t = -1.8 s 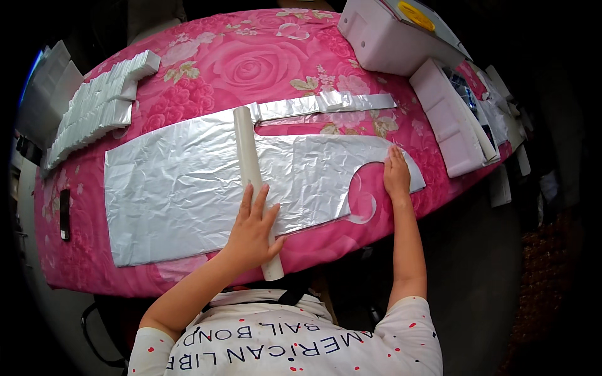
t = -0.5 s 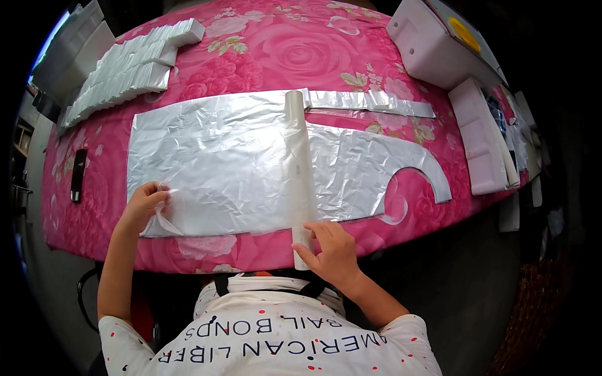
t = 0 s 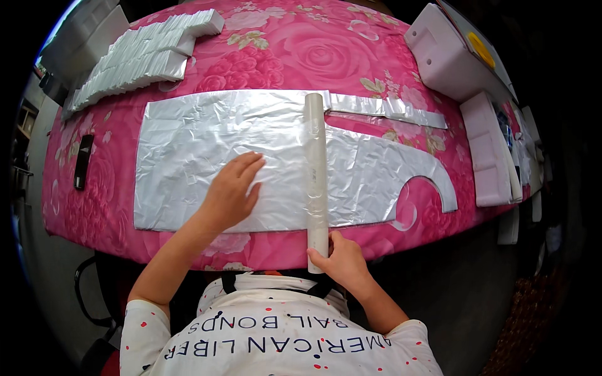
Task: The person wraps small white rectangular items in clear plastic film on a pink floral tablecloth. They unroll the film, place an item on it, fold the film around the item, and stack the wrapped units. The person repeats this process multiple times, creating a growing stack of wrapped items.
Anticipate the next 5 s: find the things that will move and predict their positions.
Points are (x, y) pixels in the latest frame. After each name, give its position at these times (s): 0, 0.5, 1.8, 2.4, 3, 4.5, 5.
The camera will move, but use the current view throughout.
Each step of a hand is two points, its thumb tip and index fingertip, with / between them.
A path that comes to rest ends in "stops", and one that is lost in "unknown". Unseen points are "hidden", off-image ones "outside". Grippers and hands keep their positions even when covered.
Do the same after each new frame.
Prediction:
white plastic tube: (317, 180) (316, 181) (314, 177) (322, 179) (274, 177) (210, 161) (242, 166)
translucent plastic film apron: (235, 162) (241, 161) (232, 156) (235, 152) (269, 154) (199, 139) (254, 147)
left hand: (255, 182)/(262, 160) (303, 193)/(304, 160) (300, 194)/(303, 160) (281, 115)/(291, 111) (200, 109)/(227, 115) (203, 261)/(217, 236) unknown
right hand: (310, 251)/(328, 242) (319, 180)/(325, 192) (177, 151)/(173, 139) (305, 181)/(304, 156) (244, 211)/(236, 178) (178, 150)/(192, 133) (234, 145)/(240, 134)

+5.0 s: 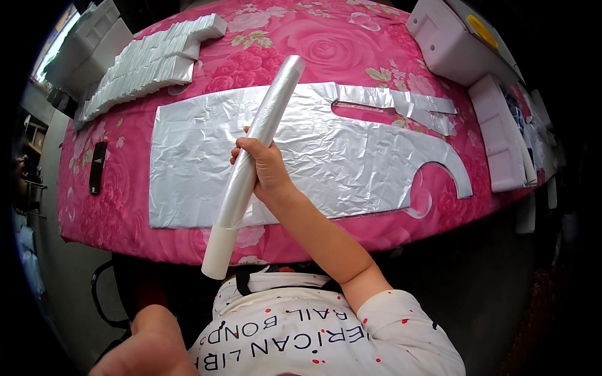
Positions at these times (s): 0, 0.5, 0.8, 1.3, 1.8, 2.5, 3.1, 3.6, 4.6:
white plastic tube: (251, 162) (259, 162) (259, 165) (260, 190) (262, 194) (244, 234) (248, 248) (255, 235) (284, 164)
translucent plastic film apron: (261, 141) (267, 140) (266, 142) (267, 172) (269, 175) (260, 199) (302, 177) (303, 168) (287, 168)
right hand: (240, 139)/(246, 129) (247, 141)/(256, 129) (244, 146)/(254, 135) (260, 143)/(268, 137) (268, 137)/(274, 131) (306, 126)/(303, 132) (344, 113)/(347, 120) (335, 107)/(339, 113) (320, 177)/(312, 155)

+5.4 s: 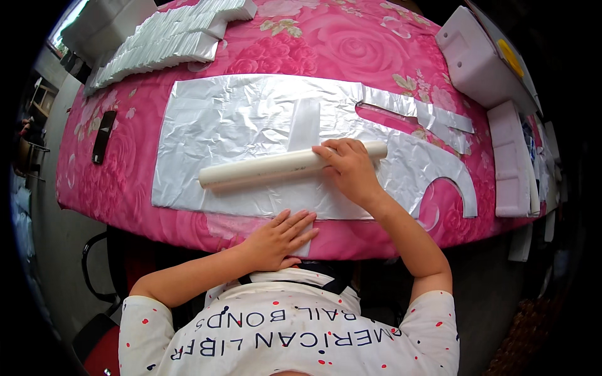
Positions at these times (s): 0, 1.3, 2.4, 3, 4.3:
white plastic tube: (293, 164) (302, 106) stops
translucent plastic film apron: (301, 177) (301, 175) (304, 152) (302, 175) (304, 168)
left hand: (300, 263)/(316, 231) (290, 205)/(296, 180) (292, 182)/(301, 162) (293, 207)/(299, 184) (320, 196)/(300, 146)
right hand: (329, 168)/(318, 148) (319, 197)/(310, 186) (323, 172)/(307, 154) (319, 194)/(312, 187) (329, 184)/(338, 176)

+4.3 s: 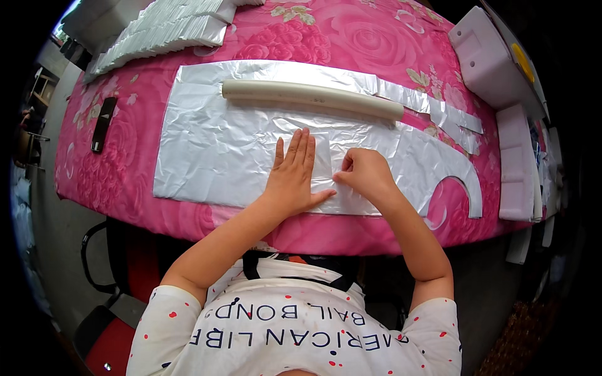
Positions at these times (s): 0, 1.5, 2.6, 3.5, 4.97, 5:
white plastic tube: (314, 96) (314, 96) (339, 166) (358, 167) (349, 171) (349, 171)
translucent plastic film apron: (316, 162) (341, 45) (335, 42) stops
translucent plastic film apron: hidden (287, 139) (339, 152) (373, 171) (285, 135) (283, 135)
left hand: (329, 190)/(310, 137) (243, 232)/(239, 208) (349, 203)/(356, 174) (340, 195)/(343, 185) (334, 177)/(336, 145) (334, 177)/(336, 145)
right hand: (339, 177)/(348, 170) (348, 44)/(351, 46) (444, 169)/(449, 157) (336, 230)/(339, 216) (371, 80)/(357, 83) (375, 78)/(361, 79)

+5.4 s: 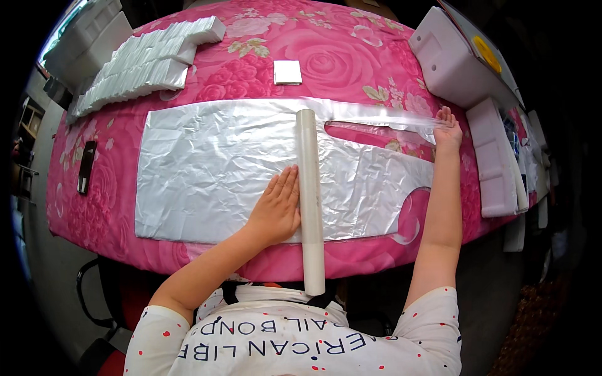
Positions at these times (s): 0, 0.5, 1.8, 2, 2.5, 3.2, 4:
white plastic tube: (310, 199) (310, 199) (243, 198) (192, 206) (158, 195) (181, 191) (218, 184)
translucent plastic film apron: (249, 169) (236, 161) (243, 179) (190, 175) (161, 166) (183, 152) (221, 157)
left hand: (296, 208)/(297, 175) (302, 207)/(297, 174) (178, 130)/(204, 132) (118, 191)/(141, 186) (171, 261)/(145, 240) (189, 277)/(205, 253) (228, 268)/(228, 255)
right hand: (457, 120)/(451, 112) (168, 150)/(168, 139) (205, 279)/(191, 256) (181, 267)/(166, 247) (139, 216)/(135, 199) (148, 184)/(161, 156) (190, 196)/(196, 169)

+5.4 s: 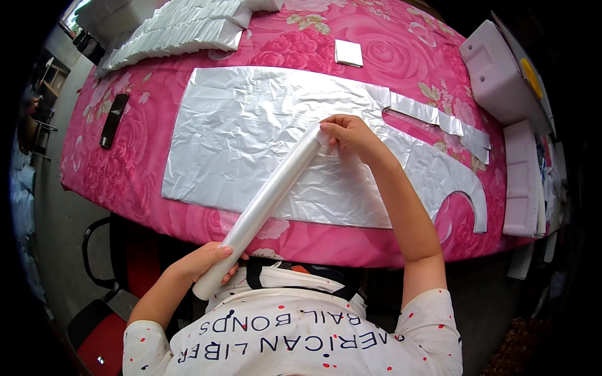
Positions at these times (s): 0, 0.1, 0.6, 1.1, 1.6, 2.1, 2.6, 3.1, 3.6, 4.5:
white plastic tube: (259, 211) (259, 211) (241, 242) (296, 188) (309, 179) (321, 175) (360, 167) (333, 111) stops
translucent plastic film apron: (275, 183) (275, 183) (365, 150) (323, 164) (325, 159) (325, 162) (328, 168) (324, 174) (324, 181) (331, 144)
left hand: (230, 248)/(244, 260) (232, 248)/(245, 259) (206, 278)/(215, 275) (266, 200)/(271, 171) (304, 258)/(317, 210) (306, 259)/(317, 212) (307, 249)/(323, 205) (310, 258)/(323, 225) (305, 250)/(304, 243) (316, 166)/(310, 139)
right hand: (322, 125)/(319, 129) (318, 131)/(318, 137) (421, 106)/(420, 112) (365, 100)/(363, 106) (361, 98)/(360, 100) (340, 193)/(336, 166) (379, 186)/(377, 159) (350, 123)/(342, 100) (339, 213)/(318, 195) (338, 167)/(337, 175)

